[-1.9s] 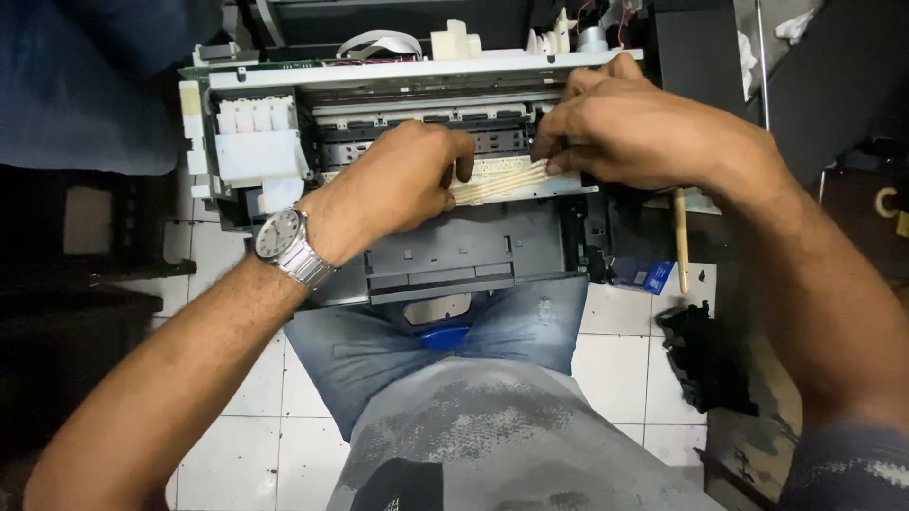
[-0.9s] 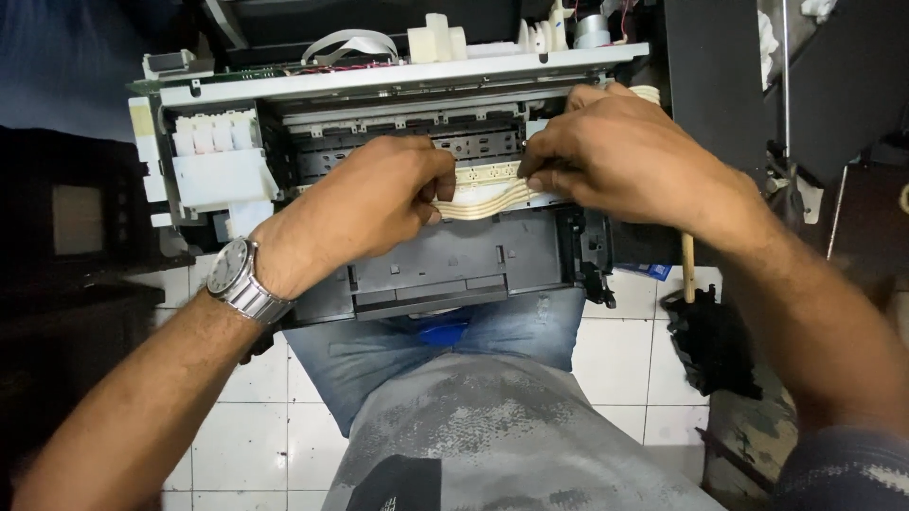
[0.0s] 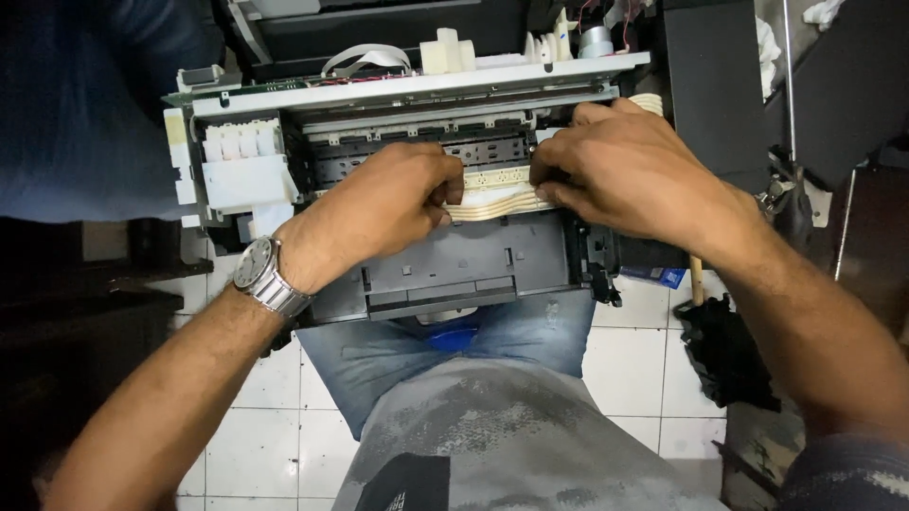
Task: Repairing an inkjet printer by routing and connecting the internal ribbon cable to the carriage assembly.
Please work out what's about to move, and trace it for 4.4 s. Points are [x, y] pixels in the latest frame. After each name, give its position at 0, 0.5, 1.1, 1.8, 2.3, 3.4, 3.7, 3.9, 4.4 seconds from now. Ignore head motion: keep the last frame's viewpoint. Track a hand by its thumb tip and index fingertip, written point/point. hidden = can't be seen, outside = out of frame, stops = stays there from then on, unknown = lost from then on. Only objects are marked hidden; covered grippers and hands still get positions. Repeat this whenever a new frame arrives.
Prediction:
cream ribbon cable: [483, 210] [482, 211] [483, 213] [483, 210] [481, 209] [474, 208] [461, 210] [458, 211] [472, 207]
left hand: [434, 211]/[447, 208] [433, 210]/[448, 208] [431, 211]/[450, 207] [431, 211]/[450, 207] [435, 212]/[446, 207] [434, 207]/[449, 204] [434, 220]/[441, 202] [436, 226]/[436, 205] [455, 215]/[440, 195]
right hand: [542, 197]/[547, 186] [546, 198]/[548, 181] [547, 196]/[545, 179] [540, 199]/[548, 177] [541, 198]/[542, 176] [508, 214]/[503, 178] [481, 215]/[495, 194] [478, 215]/[497, 199] [492, 206]/[505, 188]

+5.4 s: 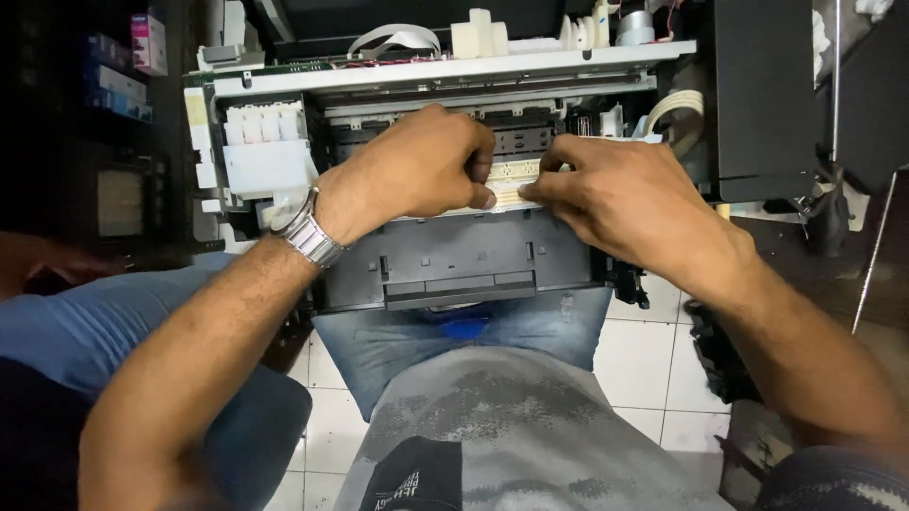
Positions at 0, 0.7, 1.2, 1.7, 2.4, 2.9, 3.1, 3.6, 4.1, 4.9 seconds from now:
cream ribbon cable: [507, 196] [513, 191] [537, 187] [517, 193] [520, 194] [513, 200] [518, 200] [516, 202] [510, 206] [501, 214]
small white retaining plate: hidden hidden hidden hidden hidden hidden [583, 266] [556, 251] [534, 210] [496, 197]
left hand: [490, 207]/[475, 188] [492, 193]/[481, 182] [511, 197]/[492, 191] [497, 199]/[474, 187] [489, 206]/[479, 185] [489, 209]/[478, 189] [490, 212]/[479, 192] [490, 214]/[481, 193] [491, 214]/[480, 193] [488, 206]/[479, 197]
right hand: [542, 202]/[532, 188] [553, 208]/[542, 205] [891, 232]/[900, 223] [867, 143]/[867, 123] [803, 93]/[798, 68] unknown

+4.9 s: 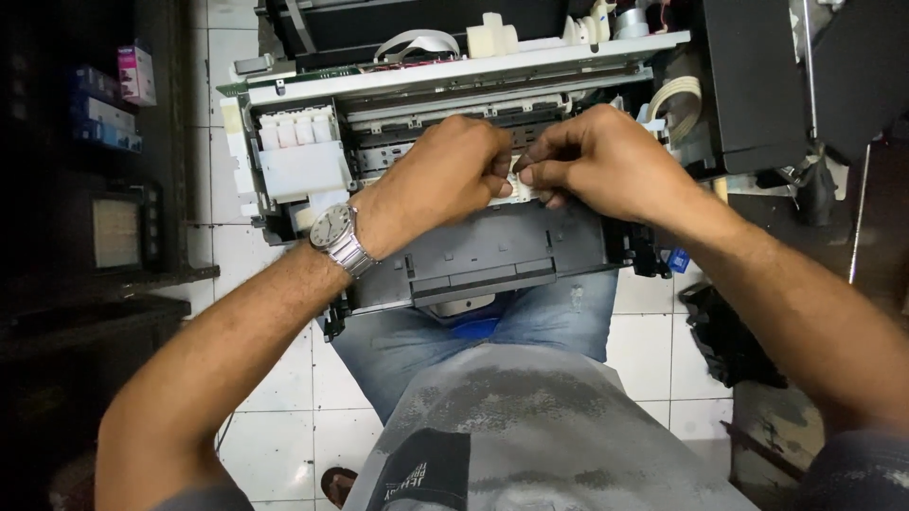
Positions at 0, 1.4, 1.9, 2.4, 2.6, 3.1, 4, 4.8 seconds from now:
cream ribbon cable: [520, 193] [509, 182] [507, 174] [542, 178] [538, 179] [537, 178] [542, 180] [551, 175]
left hand: [507, 186]/[497, 179] [511, 233]/[509, 206] [506, 226]/[519, 201] [497, 224]/[521, 189] [486, 227]/[521, 189] [495, 224]/[517, 193] [493, 224]/[525, 192] [512, 223]/[529, 191]
right hand: [528, 176]/[526, 179] [520, 176]/[525, 171] [550, 176]/[537, 185] [865, 146]/[893, 113] [850, 123]/[870, 99] [782, 106]/[777, 88] [776, 108]/[767, 93] [870, 52]/[874, 74]

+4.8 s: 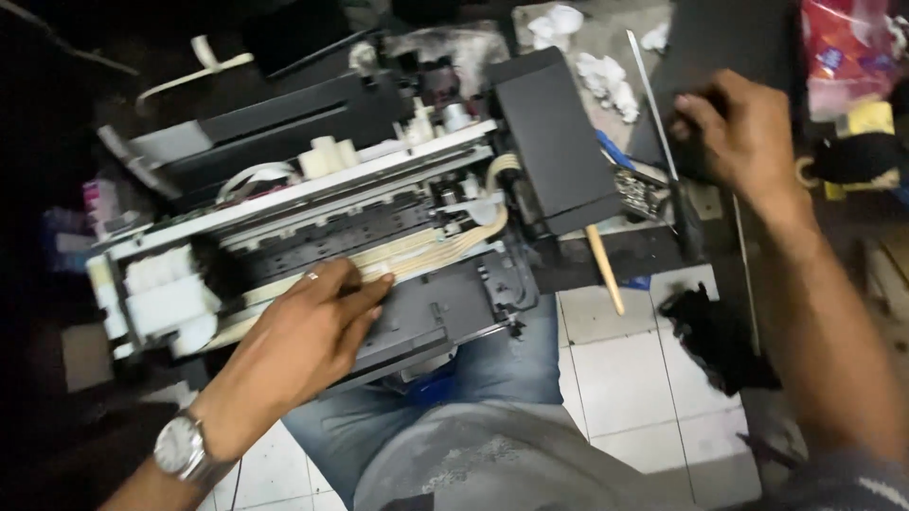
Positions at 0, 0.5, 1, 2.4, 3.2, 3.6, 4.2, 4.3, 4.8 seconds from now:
left hand: [372, 316]/[389, 281] [366, 318]/[386, 283] [367, 317]/[385, 283] [371, 320]/[386, 287] [372, 319]/[386, 286] [371, 315]/[381, 298] [372, 325]/[382, 307] [376, 327]/[391, 290] [378, 326]/[392, 304]
right hand: [682, 97]/[692, 114] [656, 119]/[664, 120] [664, 71]/[694, 76] outside [638, 98]/[645, 91] [644, 86]/[639, 80] [666, 117]/[674, 111] [664, 189]/[677, 189] [666, 158]/[693, 151]

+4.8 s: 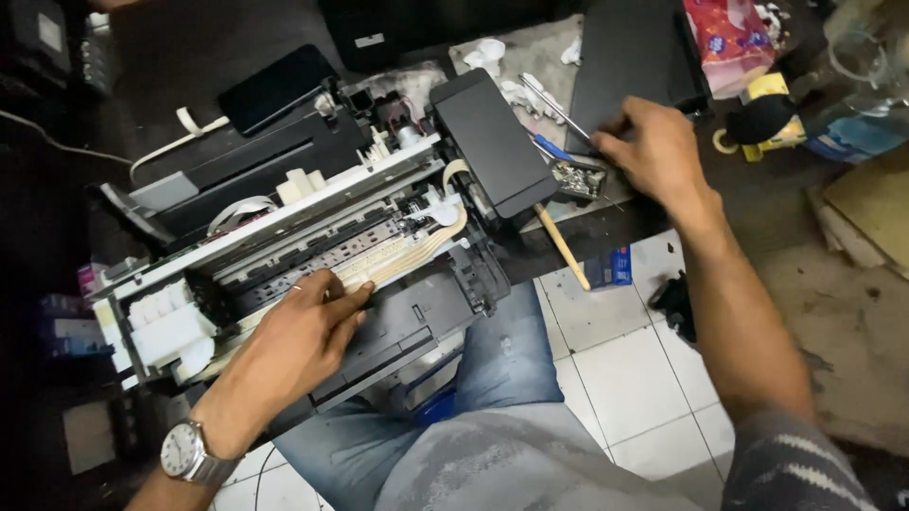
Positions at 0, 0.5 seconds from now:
long black-handled screwdriver: [587, 136] [609, 151]
right hand: [594, 141]/[615, 132] [564, 97]/[573, 86]

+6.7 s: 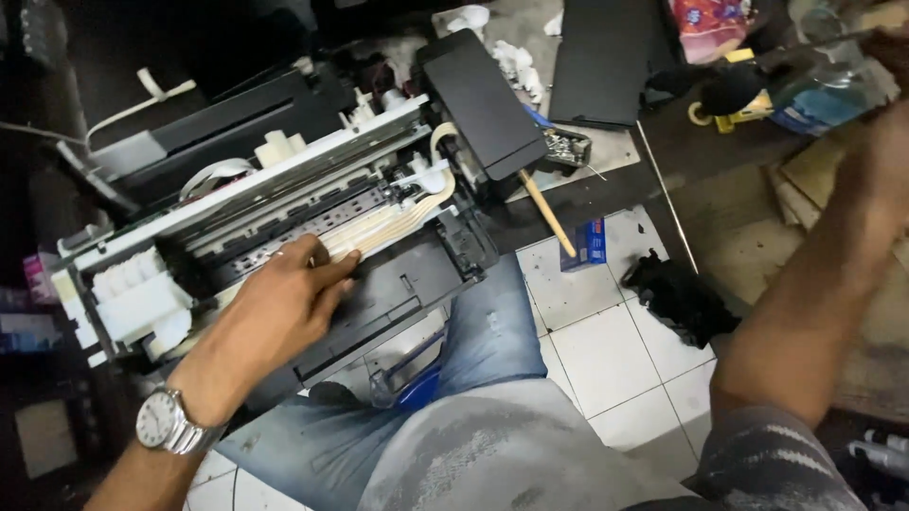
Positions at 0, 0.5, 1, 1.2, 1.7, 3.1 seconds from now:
cream ribbon cable: [371, 238] [372, 238] [360, 244] [360, 247] [361, 248] [302, 275]
small white retaining plate: [349, 247] [350, 247] [342, 253] [342, 254] [345, 254] [288, 282]
long black-handled screwdriver: [824, 43] [722, 46] [641, 48] [614, 74] [582, 100] [492, 134]
left hand: [349, 292]/[357, 267] [346, 292]/[358, 264] [348, 288]/[353, 275] [348, 287]/[357, 270] [348, 286]/[358, 275] [264, 336]/[290, 301]
right hand: [850, 63]/[884, 34] [895, 41]/[857, 28] [732, 96]/[704, 85] [688, 134]/[681, 124] [644, 167]/[656, 166] [486, 225]/[501, 216]

